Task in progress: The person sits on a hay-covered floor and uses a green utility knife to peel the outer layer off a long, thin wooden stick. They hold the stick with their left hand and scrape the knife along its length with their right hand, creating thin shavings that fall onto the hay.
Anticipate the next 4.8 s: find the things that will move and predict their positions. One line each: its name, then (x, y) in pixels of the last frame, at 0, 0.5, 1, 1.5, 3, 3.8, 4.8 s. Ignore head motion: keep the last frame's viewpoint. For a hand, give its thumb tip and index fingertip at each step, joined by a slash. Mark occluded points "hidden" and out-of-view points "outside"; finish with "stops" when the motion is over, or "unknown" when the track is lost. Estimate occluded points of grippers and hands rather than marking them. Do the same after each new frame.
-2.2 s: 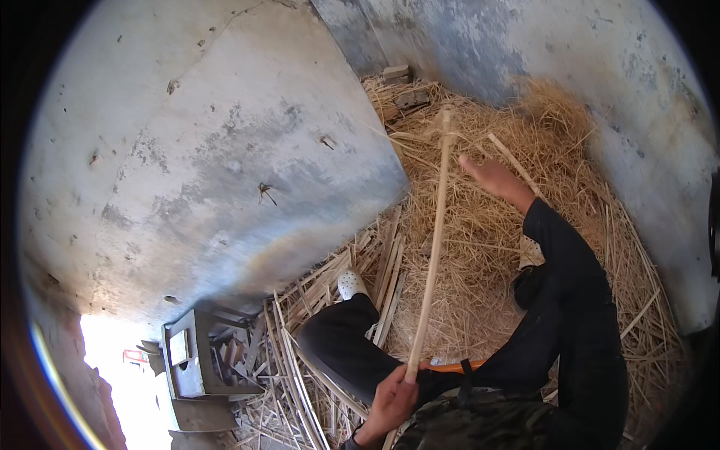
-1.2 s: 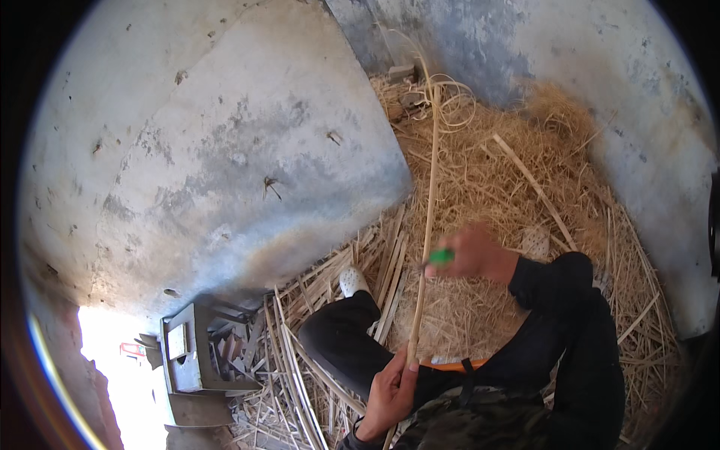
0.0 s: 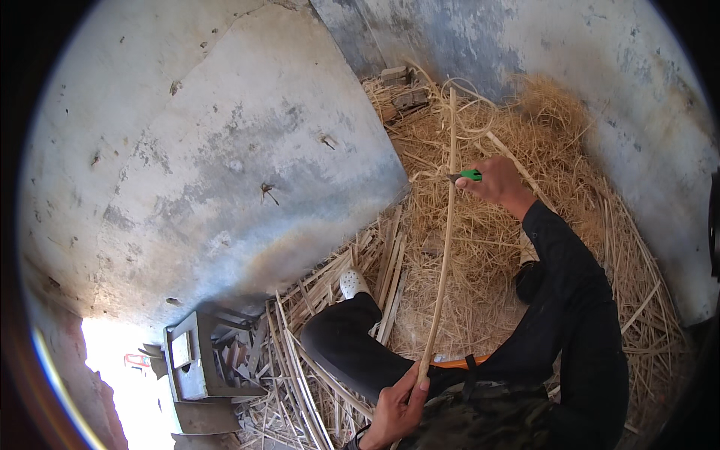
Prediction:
long thin wooden stick: (446, 261) (426, 259) (414, 249) (434, 256) (457, 257) (441, 260) (459, 263)
green utility knife: (470, 175) (464, 202) (439, 240) (461, 186) (493, 143) (466, 187) (490, 144)
left hand: (426, 379)/(425, 360) (410, 357)/(424, 342) (406, 346)/(420, 334) (416, 362)/(428, 350) (430, 380)/(432, 371) (427, 371)/(431, 358) (433, 391)/(438, 375)
right hand: (458, 185)/(480, 184) (447, 211)/(478, 217) (428, 262)/(460, 240) (445, 194)/(475, 206) (478, 143)/(504, 160) (450, 205)/(477, 212) (474, 149)/(500, 161)

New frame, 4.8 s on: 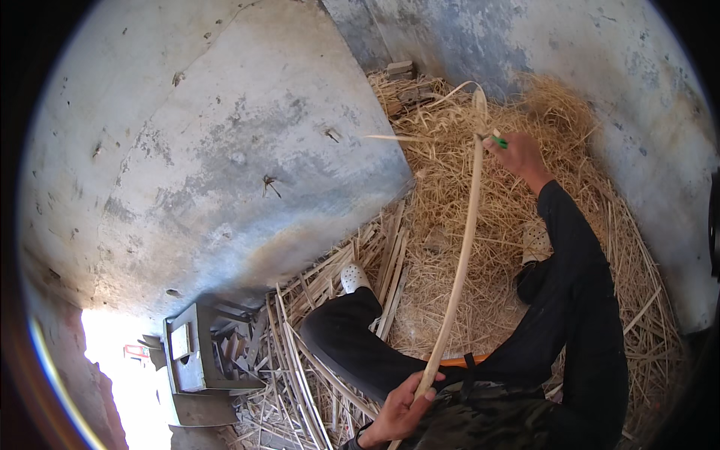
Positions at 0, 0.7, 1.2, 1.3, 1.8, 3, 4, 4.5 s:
long thin wooden stick: (464, 261) (436, 256) (446, 260) (443, 258) (429, 265) (445, 250) (445, 258) (453, 262)
green utility knife: (498, 142) (468, 200) (477, 157) (472, 189) (447, 251) (473, 188) (471, 199) (487, 154)
left hand: (432, 390)/(438, 374) (417, 355)/(429, 347) (418, 368)/(435, 358) (415, 369)/(433, 360) (407, 367)/(427, 361) (424, 358)/(434, 350) (424, 375)/(434, 366) (425, 386)/(432, 376)
right hand: (483, 146)/(508, 159) (452, 223)/(480, 224) (459, 171)/(489, 184) (453, 202)/(482, 208) (438, 264)/(461, 254) (457, 200)/(482, 205) (451, 230)/(475, 223) (475, 159)/(499, 166)

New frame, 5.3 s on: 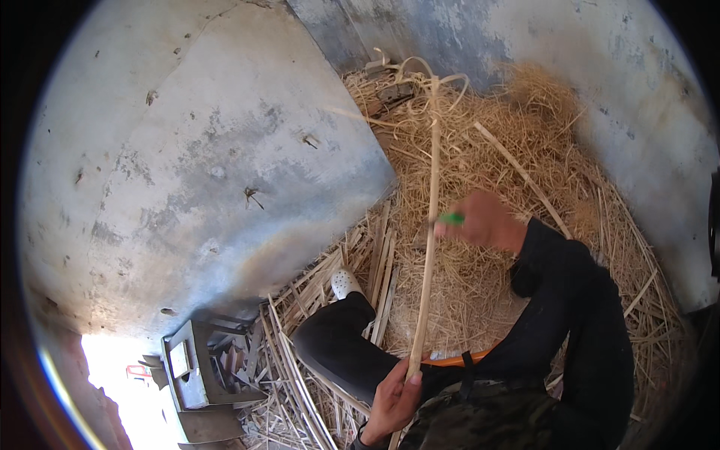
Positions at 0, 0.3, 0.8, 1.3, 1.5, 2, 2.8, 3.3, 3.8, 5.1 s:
long thin wooden stick: (429, 259) (430, 262) (432, 261) (446, 262) (437, 261) (417, 269) (408, 264) (413, 269) (422, 266) (409, 266)
green utility knife: (451, 218) (453, 201) (458, 195) (486, 136) (469, 192) (434, 222) (424, 261) (432, 239) (443, 176) (432, 233)
left hand: (419, 373)/(424, 355) (420, 382)/(422, 360) (420, 390)/(421, 368) (420, 389)/(425, 371) (421, 375)/(427, 356) (423, 311)/(431, 294) (407, 320)/(417, 303) (414, 325)/(428, 310) (422, 336)/(434, 319) (410, 338)/(412, 317)
right hand: (437, 233)/(465, 231) (436, 220)/(463, 218) (443, 204)/(475, 203) (465, 133)/(497, 151) (449, 191)/(471, 207) (419, 235)/(445, 242) (412, 265)/(445, 248) (422, 262)/(453, 235) (425, 196)/(461, 188) (420, 245)/(457, 235)

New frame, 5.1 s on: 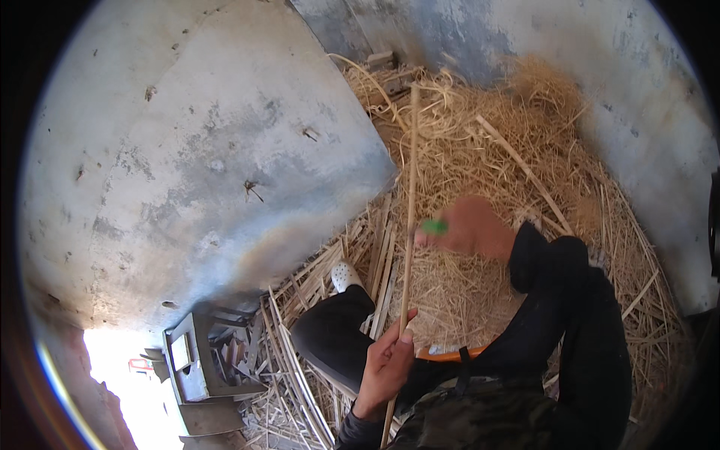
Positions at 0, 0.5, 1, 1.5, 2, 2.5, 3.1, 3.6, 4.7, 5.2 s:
long thin wooden stick: (408, 261) (406, 268) (402, 261) (420, 261) (408, 269) (403, 271) (419, 272) (425, 272) (421, 272) (412, 277)
green utility knife: (433, 227) (428, 248) (429, 238) (428, 246) (427, 253) (431, 234) (444, 201) (461, 164) (447, 187) (430, 253)
left hand: (408, 334)/(411, 312) (406, 332)/(397, 312) (402, 334)/(394, 313) (411, 342)/(419, 323) (407, 333)/(412, 314) (403, 339)/(401, 318) (412, 356)/(410, 334) (410, 344)/(425, 327) (412, 351)/(413, 330) (409, 359)/(409, 339)
right hand: (421, 240)/(459, 230) (414, 279)/(453, 255) (416, 258)/(453, 238) (444, 162)/(481, 180) (420, 244)/(463, 232) (416, 257)/(458, 243) (428, 218)/(466, 213) (451, 146)/(477, 180) (429, 209)/(467, 210) (420, 255)/(458, 247)

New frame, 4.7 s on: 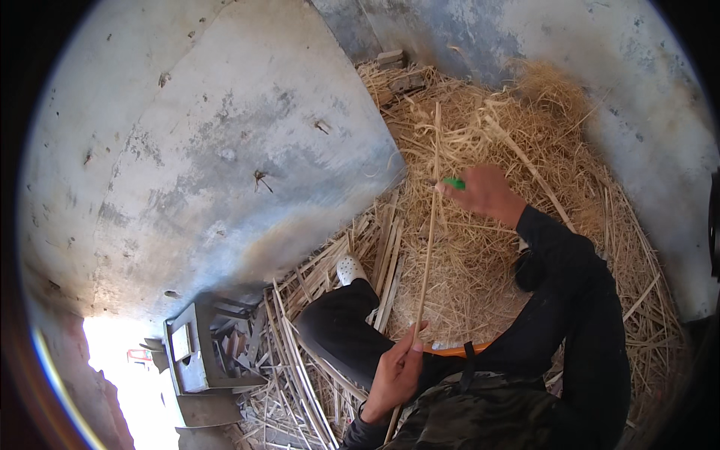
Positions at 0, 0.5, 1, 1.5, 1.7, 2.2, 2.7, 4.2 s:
long thin wooden stick: (428, 265) (419, 270) (408, 270) (417, 260) (417, 262) (417, 266) (415, 264) (416, 257)
green utility knife: (453, 183) (436, 248) (434, 259) (431, 271) (437, 239) (435, 254) (442, 229) (438, 240)
left hand: (418, 343)/(419, 323) (415, 351)/(415, 332) (403, 333)/(418, 319) (406, 326)/(427, 312) (408, 325)/(429, 312) (401, 327)/(425, 324) (404, 331)/(426, 330) (407, 330)/(427, 330)
right hand: (436, 204)/(472, 207) (427, 250)/(463, 243) (444, 189)/(479, 206) (423, 279)/(457, 258) (426, 250)/(462, 235) (423, 272)/(455, 252) (428, 248)/(460, 241) (426, 264)/(459, 244)

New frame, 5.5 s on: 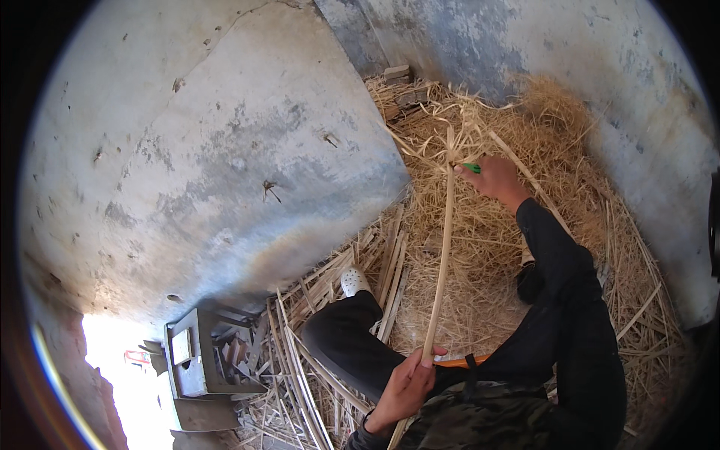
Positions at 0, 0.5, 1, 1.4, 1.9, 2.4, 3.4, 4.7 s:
long thin wooden stick: (442, 277) (420, 275) (423, 273) (426, 275) (425, 275) (428, 270) (421, 269) (429, 270)
green utility knife: (470, 168) (447, 223) (437, 273) (443, 259) (467, 205) (443, 270) (439, 289) (446, 244)
left hand: (427, 357)/(442, 352) (415, 346)/(417, 327) (418, 350)/(417, 327) (422, 355)/(425, 333) (412, 354)/(424, 335) (416, 351)/(428, 332) (404, 341)/(427, 329) (412, 350)/(432, 351)
right hand: (457, 170)/(489, 184) (430, 253)/(459, 248) (428, 267)/(460, 258) (433, 256)/(464, 248) (447, 218)/(483, 223) (431, 280)/(464, 263) (432, 298)/(460, 273) (436, 245)/(465, 233)

